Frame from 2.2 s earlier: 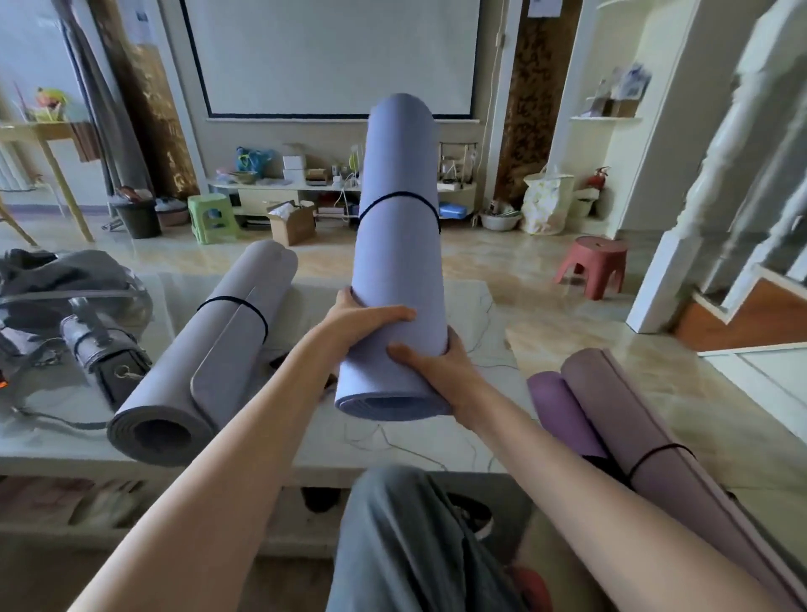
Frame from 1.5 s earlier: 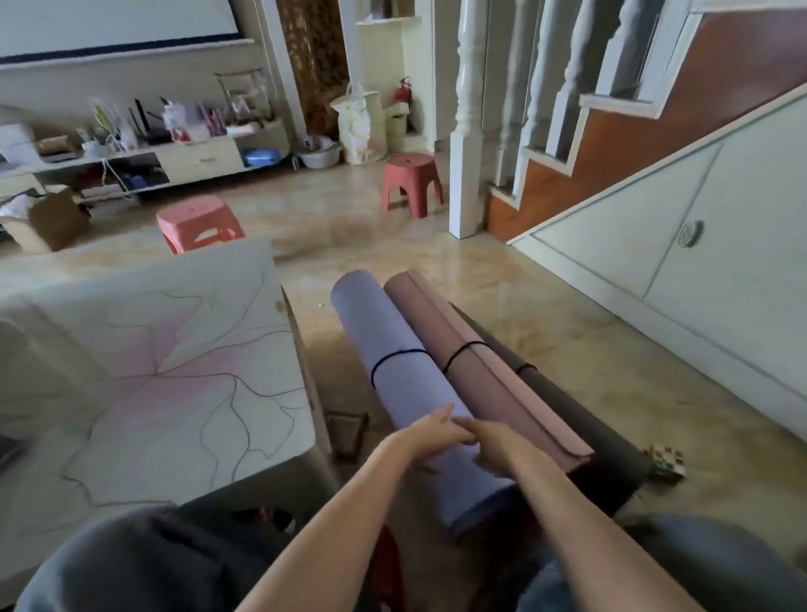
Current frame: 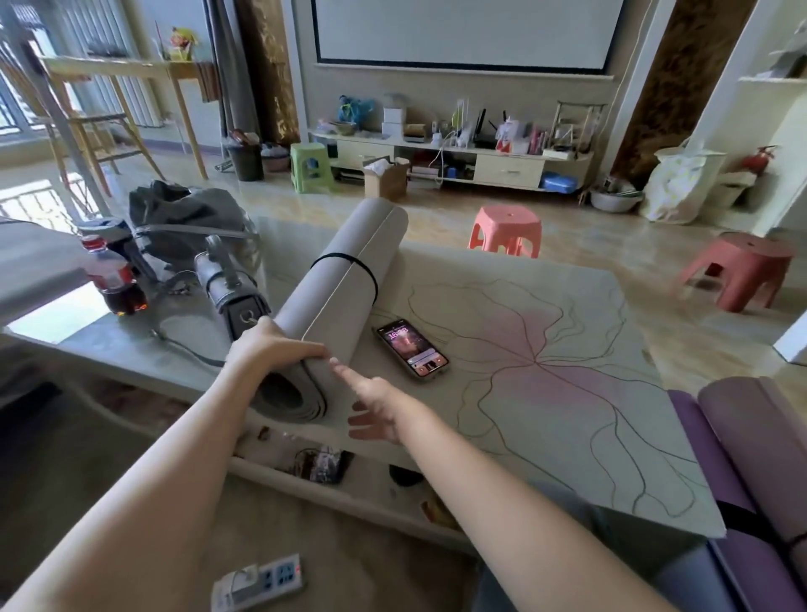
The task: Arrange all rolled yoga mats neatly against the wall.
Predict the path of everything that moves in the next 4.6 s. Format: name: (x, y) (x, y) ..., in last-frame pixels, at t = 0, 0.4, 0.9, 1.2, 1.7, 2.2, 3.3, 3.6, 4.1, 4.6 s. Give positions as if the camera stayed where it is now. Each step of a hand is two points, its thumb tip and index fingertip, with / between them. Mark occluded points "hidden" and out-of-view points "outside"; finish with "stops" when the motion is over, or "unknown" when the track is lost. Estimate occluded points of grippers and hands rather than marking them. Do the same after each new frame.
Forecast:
light grey rolled yoga mat: (334, 288) (359, 290) (621, 265) outside outside outside outside stops
dusty pink rolled yoga mat: (769, 461) (769, 461) (769, 461) (769, 461) (769, 461) (769, 461) outside outside outside outside
left hand: (334, 348)/(276, 341) (340, 333)/(308, 356) (575, 347)/(522, 368) outside/(772, 418) outside outside outside/(761, 420) outside outside outside
right hand: (328, 362)/(354, 384) (361, 329)/(366, 358) (601, 312)/(605, 318) outside outside outside outside outside outside outside

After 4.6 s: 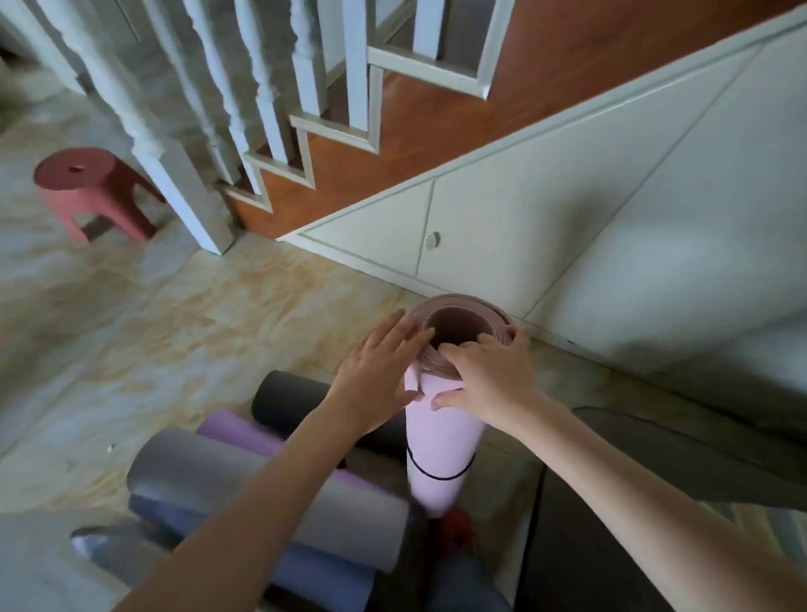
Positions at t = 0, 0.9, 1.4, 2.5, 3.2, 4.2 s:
light grey rolled yoga mat: (284, 501) (284, 501) (284, 501) (284, 501) (276, 482) (307, 426)
dusty pink rolled yoga mat: (444, 423) outside outside (647, 370) stops
left hand: (424, 388)/(434, 321) outside outside (456, 361)/(468, 353) (292, 472)/(279, 508) (286, 356)/(208, 314)
right hand: (425, 399)/(438, 360) outside outside (489, 381)/(481, 365) (346, 483)/(366, 485) (334, 472)/(345, 402)

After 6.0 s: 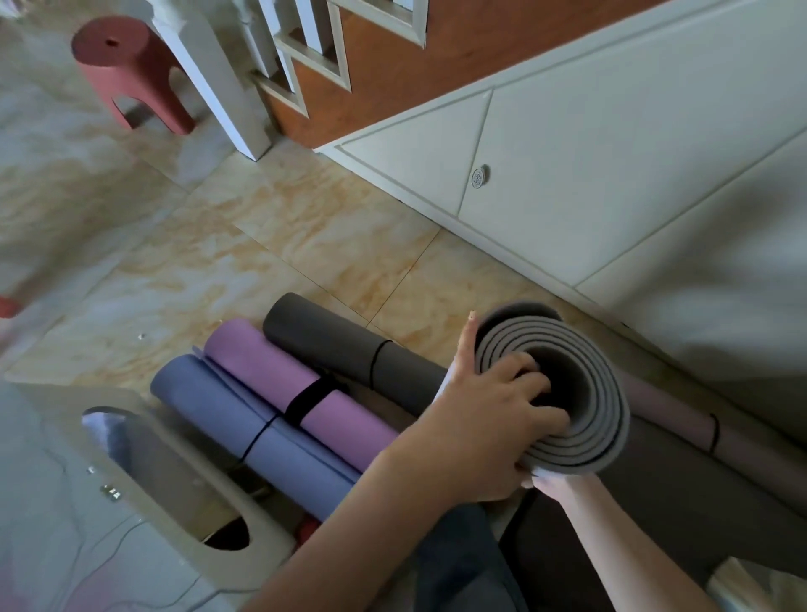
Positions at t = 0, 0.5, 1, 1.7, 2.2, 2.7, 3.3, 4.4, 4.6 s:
light grey rolled yoga mat: (549, 391) (537, 420) (426, 430) (629, 361) (769, 428) (769, 428) (769, 428) (769, 428) hidden
purple rolled yoga mat: (309, 397) (309, 397) (309, 397) (309, 397) (309, 397) (309, 397) (309, 397) (476, 360) (584, 344)
charcoal rolled yoga mat: (372, 360) (372, 360) (372, 360) (372, 360) (372, 360) (372, 360) (386, 371) (806, 363) outside
left hand: (528, 459)/(561, 417) (523, 488)/(542, 456) (423, 315)/(413, 326) (639, 410)/(682, 315) (729, 433)/(777, 388) (475, 405)/(472, 380) (390, 465)/(409, 464) (527, 358)/(536, 337) (633, 341)/(634, 317)

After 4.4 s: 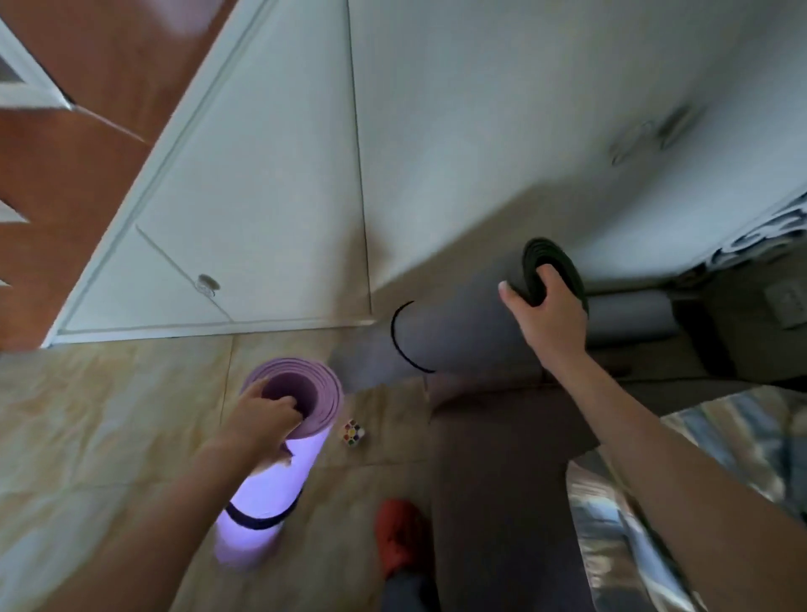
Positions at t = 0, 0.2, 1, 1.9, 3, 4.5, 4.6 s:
blue rolled yoga mat: outside outside outside outside outside (550, 328) (549, 332)
purple rolled yoga mat: (271, 473) (340, 395) (513, 340) (500, 300) stops
charcoal rolled yoga mat: (441, 326) (507, 325) (660, 337) stops
left hand: (294, 448)/(299, 417) (359, 372)/(356, 348) (495, 316)/(522, 263) (303, 441)/(308, 408) outside (543, 340)/(581, 292) (535, 345)/(570, 304)
right hand: (502, 279)/(527, 269) (638, 281)/(676, 252) (682, 292)/(707, 291) (362, 433)/(356, 433) outside/(231, 584) (651, 337)/(656, 327) (645, 347)/(651, 341)

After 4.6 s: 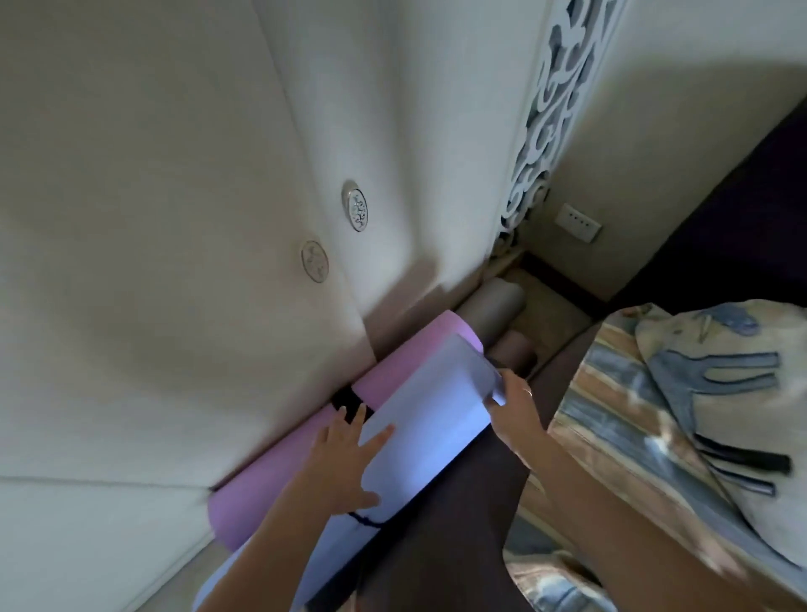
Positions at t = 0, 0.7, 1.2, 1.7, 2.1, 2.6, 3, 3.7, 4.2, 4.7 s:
blue rolled yoga mat: (378, 486) (389, 435) (419, 427) (410, 442) (391, 459) (343, 487) (343, 458) (417, 391) (562, 207) (617, 211)
purple rolled yoga mat: (343, 406) (343, 406) (430, 330) (372, 409) (359, 402) (324, 426) (331, 397) (335, 385) (325, 400) (410, 344)
left hand: (383, 489)/(392, 414) (401, 397)/(410, 377) (475, 347)/(485, 321) (453, 353)/(435, 335) (425, 352)/(398, 338) (383, 384)/(354, 374) (388, 348)/(360, 334) (388, 359)/(361, 352) (379, 362)/(349, 364) (492, 241)/(487, 228)
right hand: (484, 398)/(487, 383) (502, 379)/(490, 382) (493, 360)/(477, 378) (492, 384)/(480, 411) (493, 383)/(484, 407) (390, 444)/(416, 431) (416, 400)/(441, 397) (495, 286)/(517, 280) (629, 93)/(676, 73) (508, 295)/(507, 191)

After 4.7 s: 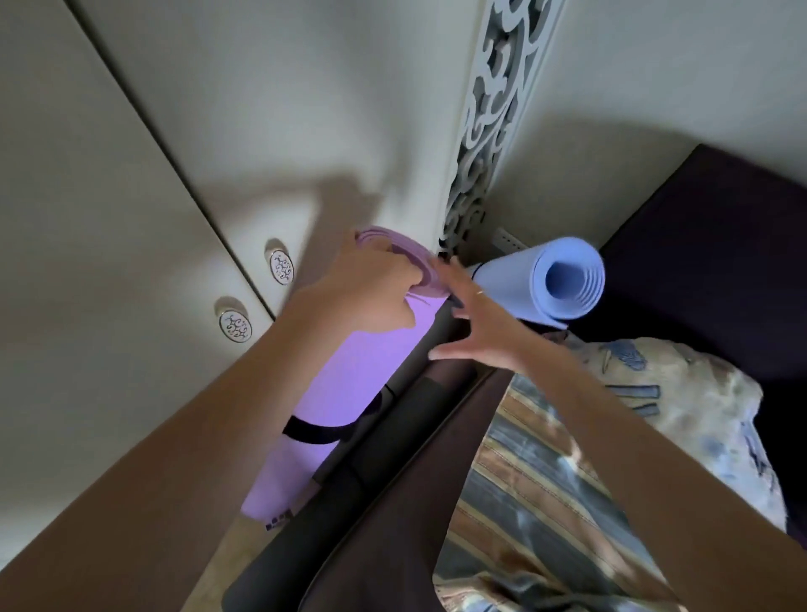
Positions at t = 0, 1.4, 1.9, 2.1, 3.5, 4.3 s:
blue rolled yoga mat: (520, 283) (520, 283) (417, 368) (408, 371) (484, 340) (484, 340)
light grey rolled yoga mat: (410, 366) (410, 366) (410, 366) (410, 366) (335, 424) (361, 334)
purple rolled yoga mat: (340, 391) (549, 206) (463, 307) (452, 313) (458, 274) (458, 274)
left hand: (410, 307)/(405, 294) (519, 277)/(534, 221) (397, 360)/(414, 343) (379, 376)/(390, 372) (314, 437)/(312, 447) (428, 334)/(411, 339)
right hand: (427, 354)/(424, 258) (568, 243)/(591, 198) (487, 357)/(483, 332) (468, 374)/(467, 354) (321, 482)/(342, 455) (366, 364)/(426, 339)

